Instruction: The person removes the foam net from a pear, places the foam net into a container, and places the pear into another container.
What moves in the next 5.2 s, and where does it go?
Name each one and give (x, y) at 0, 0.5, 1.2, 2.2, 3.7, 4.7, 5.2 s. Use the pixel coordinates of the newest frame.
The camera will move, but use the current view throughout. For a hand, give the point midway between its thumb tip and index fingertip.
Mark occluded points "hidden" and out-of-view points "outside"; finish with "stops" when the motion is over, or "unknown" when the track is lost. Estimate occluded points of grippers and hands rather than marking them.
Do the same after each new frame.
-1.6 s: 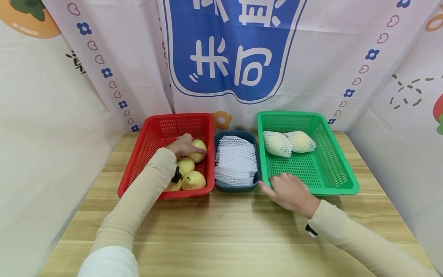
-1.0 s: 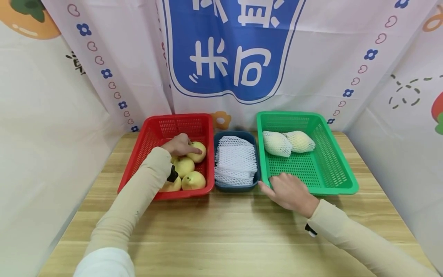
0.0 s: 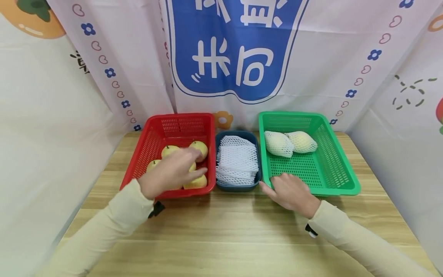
yellow pear: (278, 143) (278, 143) (278, 143) (271, 144) (259, 169) (248, 213) (257, 210)
white foam net: (279, 145) (279, 145) (279, 145) (270, 144) (260, 170) (248, 214) (259, 211)
left hand: (198, 169) (206, 186) (204, 185) (204, 186) (204, 185) (215, 197) (234, 209)
right hand: (263, 188) (263, 188) (265, 166) (264, 145) (252, 169) (241, 211) (253, 209)

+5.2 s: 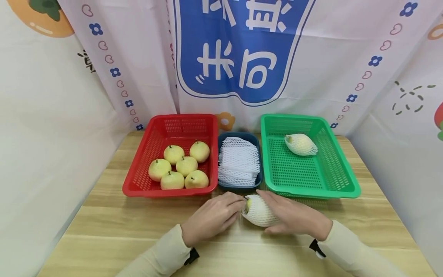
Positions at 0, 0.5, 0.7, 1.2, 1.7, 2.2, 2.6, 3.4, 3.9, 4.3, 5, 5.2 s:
yellow pear: (259, 210) (260, 211) (257, 211) (255, 211) (242, 213) (234, 211) stops
white foam net: (261, 211) (261, 212) (258, 212) (257, 213) (250, 213) (254, 211) (256, 174) (233, 136) (230, 155) (240, 153) stops
left hand: (236, 209) (245, 210) (245, 211) (245, 210) (236, 214) (228, 212) stops
right hand: (255, 209) (250, 208) (246, 208) (249, 208) (245, 211) (252, 209) (256, 176) (239, 139) (229, 163) (225, 169) (246, 153) (258, 169)

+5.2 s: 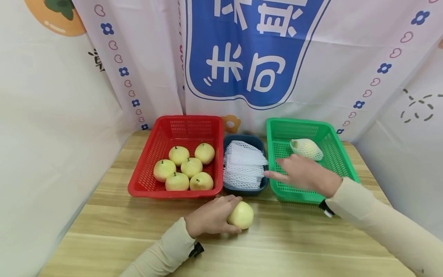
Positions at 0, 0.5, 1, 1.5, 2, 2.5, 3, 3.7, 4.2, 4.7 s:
yellow pear: (241, 215) (241, 216) (230, 213) (193, 138) (174, 132) (174, 141) stops
left hand: (235, 215) (236, 217) (222, 215) (185, 143) (167, 137) (167, 143) (168, 142) (194, 139) (211, 188) (213, 188)
right hand: (264, 172) (270, 195) stops

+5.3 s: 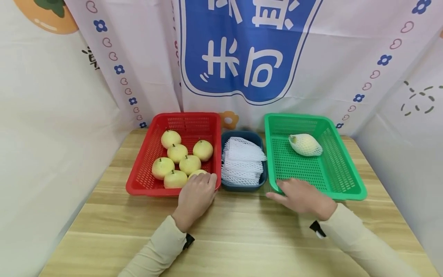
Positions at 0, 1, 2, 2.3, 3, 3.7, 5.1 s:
yellow pear: (305, 145) (303, 144) (296, 138) (293, 133) (261, 191) (248, 213) (255, 210)
white foam net: (307, 145) (304, 147) (295, 140) (292, 136) (261, 193) (248, 214) (257, 211)
left hand: (208, 184) (208, 184) (209, 184) (209, 184) (209, 183) (209, 183) (238, 213)
right hand: (267, 195) (293, 138) (290, 140) (285, 136) (254, 189) (246, 213) (249, 209)

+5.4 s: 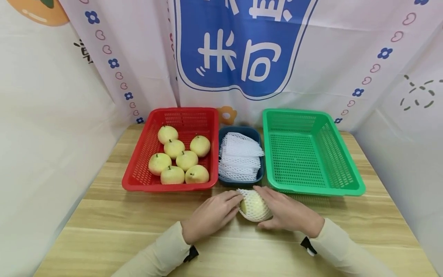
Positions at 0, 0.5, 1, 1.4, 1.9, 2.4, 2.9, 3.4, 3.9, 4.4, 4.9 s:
yellow pear: (254, 206) (253, 207) (254, 208) (246, 207) (237, 206) stops
white foam net: (256, 207) (256, 208) (258, 209) (252, 208) (248, 207) (260, 205) (260, 161) (240, 131) (233, 136) (233, 142) (241, 139)
left hand: (236, 204) (244, 205) (247, 207) (240, 207) (232, 205) stops
right hand: (250, 205) (247, 204) (248, 203) (245, 205) (247, 206) (265, 205) (261, 162) (247, 135) (237, 141) (232, 157) (243, 143)

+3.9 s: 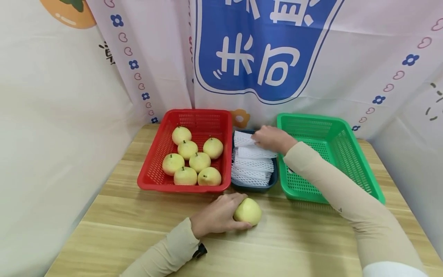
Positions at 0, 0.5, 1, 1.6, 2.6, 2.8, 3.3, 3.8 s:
yellow pear: (248, 212) (248, 212) (248, 212) (249, 213) (241, 211) (228, 180) (201, 129) (200, 133)
left hand: (243, 212) (243, 211) (243, 211) (244, 212) (236, 211) (222, 182) (195, 132) (196, 133)
right hand: (251, 145) (245, 160) (257, 147) (282, 189) (283, 194) stops

